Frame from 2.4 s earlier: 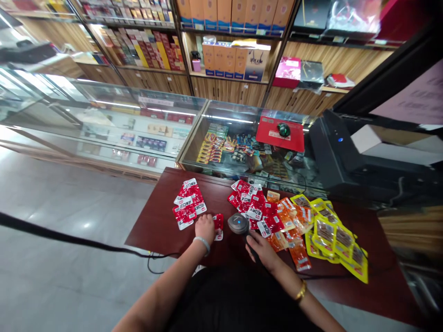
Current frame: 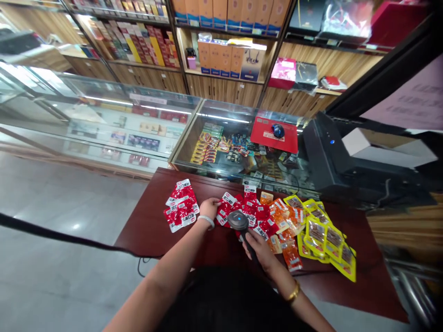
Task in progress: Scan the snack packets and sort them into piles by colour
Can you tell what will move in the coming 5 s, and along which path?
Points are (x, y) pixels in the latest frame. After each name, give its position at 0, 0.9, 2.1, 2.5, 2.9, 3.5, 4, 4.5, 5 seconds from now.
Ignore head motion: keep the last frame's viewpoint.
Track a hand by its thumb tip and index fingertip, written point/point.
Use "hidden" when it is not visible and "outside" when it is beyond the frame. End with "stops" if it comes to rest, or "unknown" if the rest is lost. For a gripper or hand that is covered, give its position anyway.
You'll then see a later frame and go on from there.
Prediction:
handheld barcode scanner: (240, 224) (228, 235) (227, 232) (238, 231) (246, 230) (219, 236) (219, 236) (248, 230) (234, 233)
red and white snack packet: (226, 202) (183, 199) (184, 198) (184, 198) (184, 198) hidden hidden hidden hidden
red and white snack packet: (223, 217) (223, 217) (183, 219) (181, 221) (181, 221) hidden hidden hidden hidden
red and white snack packet: hidden hidden (221, 219) (221, 219) (225, 216) (194, 221) (168, 225) stops
red and white snack packet: hidden hidden hidden hidden hidden (233, 223) (233, 223) (236, 222) (211, 219)
left hand: (221, 203)/(221, 202) (192, 203)/(187, 199) (181, 214)/(174, 215) (206, 216)/(202, 209) (219, 219)/(218, 214) unknown
right hand: (245, 234)/(242, 237) (234, 244)/(230, 243) (233, 242)/(230, 239) (242, 241)/(240, 243) (250, 240)/(247, 242) (226, 245)/(222, 243) (226, 246)/(222, 242) (250, 240)/(248, 244) (241, 243)/(237, 243)

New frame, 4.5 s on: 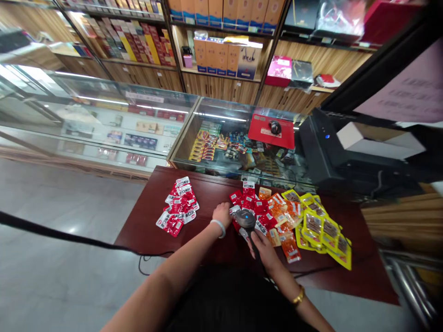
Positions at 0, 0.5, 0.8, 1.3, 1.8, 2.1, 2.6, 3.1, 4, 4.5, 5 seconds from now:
handheld barcode scanner: (247, 223) (234, 226) (225, 228) (227, 228) (249, 227) (257, 226) (239, 221) (230, 224) (255, 225) (226, 223) (229, 222)
red and white snack packet: (235, 216) (210, 214) (197, 218) (169, 211) (174, 206) (174, 206) (174, 206) hidden hidden hidden hidden
red and white snack packet: hidden hidden hidden hidden (239, 211) (245, 210) (223, 214) (192, 220) (199, 225) hidden hidden
red and white snack packet: hidden (236, 198) (236, 198) (236, 198) (236, 198) (236, 198) (236, 198) (236, 198) (237, 196) (222, 206) (201, 219)
left hand: (233, 215)/(230, 208) (206, 214)/(204, 213) (192, 218)/(188, 217) (170, 209)/(160, 206) (242, 209)/(238, 210) (249, 209)/(242, 205) (225, 220)/(217, 218) (187, 228)/(184, 219) (233, 195)/(231, 195) unknown
right hand: (250, 232)/(248, 237) (240, 235)/(237, 237) (231, 236)/(228, 235) (232, 235)/(229, 234) (254, 235)/(249, 237) (262, 235)/(257, 238) (245, 229)/(243, 234) (234, 233)/(233, 234) (260, 233)/(254, 236) (234, 232)/(228, 229) (236, 231)/(230, 232)

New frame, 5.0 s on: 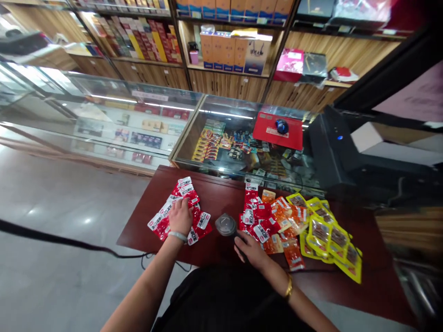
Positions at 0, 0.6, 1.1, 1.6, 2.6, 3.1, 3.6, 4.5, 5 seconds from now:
handheld barcode scanner: (228, 227) (255, 231) (248, 226) (230, 231) (270, 235) (245, 226) (221, 230) (276, 237) (272, 230)
red and white snack packet: (251, 191) (253, 190) (233, 195) (204, 208) (199, 208) (199, 208) (199, 208) hidden hidden
red and white snack packet: hidden hidden hidden (247, 218) (251, 216) (226, 218) (182, 219) (202, 216) (202, 216)
left hand: (193, 207)/(192, 200) (255, 192)/(244, 184) (234, 195)/(233, 197) (204, 211)/(200, 214) (249, 208)/(246, 210) (217, 212)/(215, 215) (179, 208)/(179, 213) (261, 212)/(257, 214) (259, 207)/(257, 207)
right hand: (235, 238)/(230, 236) (262, 241)/(255, 241) (254, 235)/(247, 233) (238, 241)/(233, 236) (276, 246)/(269, 246) (251, 236)/(247, 237) (228, 240)/(225, 235) (282, 248)/(274, 248) (278, 242)/(273, 246)

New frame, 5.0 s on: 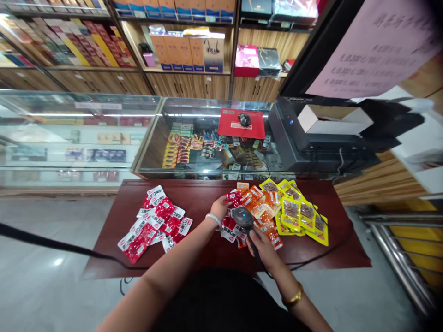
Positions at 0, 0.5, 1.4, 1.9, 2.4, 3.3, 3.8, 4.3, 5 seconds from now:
handheld barcode scanner: (244, 221) (211, 227) (226, 231) (244, 229) (215, 224) (211, 233) (242, 229) (208, 229) (204, 228)
red and white snack packet: (233, 199) (200, 218) (169, 244) (169, 244) hidden hidden hidden hidden hidden
red and white snack packet: hidden hidden (226, 214) (228, 215) (208, 220) (171, 242) (171, 242) hidden hidden
red and white snack packet: hidden hidden hidden hidden hidden (221, 227) (222, 229) (195, 220) (158, 203)
left hand: (233, 201)/(232, 202) (198, 217)/(195, 221) (209, 219)/(209, 213) (226, 209)/(224, 209) (204, 226)/(200, 228) (194, 223)/(194, 217) (219, 221)/(218, 217) (196, 220)/(195, 212) (160, 203)/(156, 201)
right hand: (249, 231)/(247, 236) (215, 236)/(215, 233) (231, 240)/(229, 239) (248, 238)/(246, 242) (221, 231)/(219, 233) (216, 243)/(215, 239) (246, 239)/(243, 240) (213, 236)/(211, 234) (209, 237)/(209, 234)

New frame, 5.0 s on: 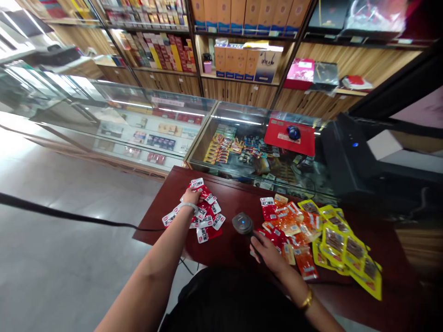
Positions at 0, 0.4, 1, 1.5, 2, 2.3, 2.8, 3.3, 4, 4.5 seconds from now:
handheld barcode scanner: (244, 227) (255, 227) (282, 235) (273, 224) (265, 228) (289, 234) (288, 243) (259, 237) (262, 237) (264, 237)
red and white snack packet: (201, 192) (216, 188) (217, 186) (217, 186) hidden hidden hidden hidden hidden hidden
red and white snack packet: (268, 207) (268, 207) (270, 205) (246, 203) (209, 185) (214, 184) (214, 184) (214, 184) (214, 184) hidden
red and white snack packet: (261, 246) (261, 246) (261, 246) (261, 246) (261, 246) (261, 246) (257, 246) (245, 218) (221, 200) (216, 196)
left hand: (202, 191)/(198, 189) (215, 187)/(212, 180) (270, 209)/(265, 196) (244, 202)/(239, 197) (209, 188)/(200, 178) (254, 219)/(253, 213) (258, 236)/(256, 228) (240, 216)/(239, 217) (214, 200)/(213, 202) (222, 200)/(222, 193)
right hand: (252, 237)/(247, 235) (261, 238)/(255, 237) (291, 247)/(280, 246) (279, 234)/(275, 241) (270, 238)/(267, 244) (294, 243)/(289, 249) (295, 255)/(287, 255) (266, 250)/(260, 244) unknown

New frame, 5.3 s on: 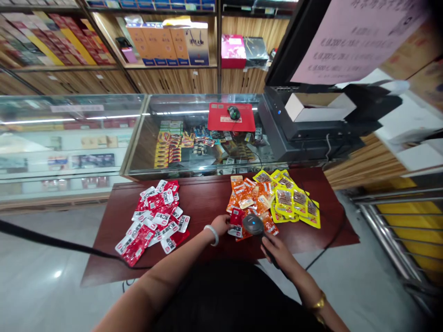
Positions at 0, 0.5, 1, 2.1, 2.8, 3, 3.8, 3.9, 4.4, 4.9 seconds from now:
handheld barcode scanner: (255, 228) (213, 229) (205, 237) (267, 210) (233, 205) (227, 207) (238, 210) (232, 210) (210, 212) (212, 213)
red and white snack packet: (236, 222) (200, 232) (151, 229) (161, 219) stops
orange snack packet: (237, 184) (237, 184) (237, 184) (236, 183) (213, 201) (199, 197) (192, 192) stops
orange snack packet: hidden hidden hidden hidden (235, 195) (235, 195) (231, 197) (220, 199) (194, 206) hidden
left hand: (235, 227)/(235, 225) (206, 231)/(205, 232) (148, 224)/(150, 226) (242, 198)/(238, 186) (212, 203)/(207, 200) (198, 199)/(194, 198) (226, 206)/(225, 203) (220, 210)/(216, 205) (198, 216)/(192, 214) unknown
right hand: (262, 237)/(256, 234) (221, 238)/(219, 235) (211, 246)/(211, 240) (274, 217)/(269, 222) (240, 211)/(235, 213) (234, 214)/(229, 211) (244, 217)/(239, 218) (239, 217)/(234, 217) (217, 219)/(214, 219) (220, 221)/(215, 219)

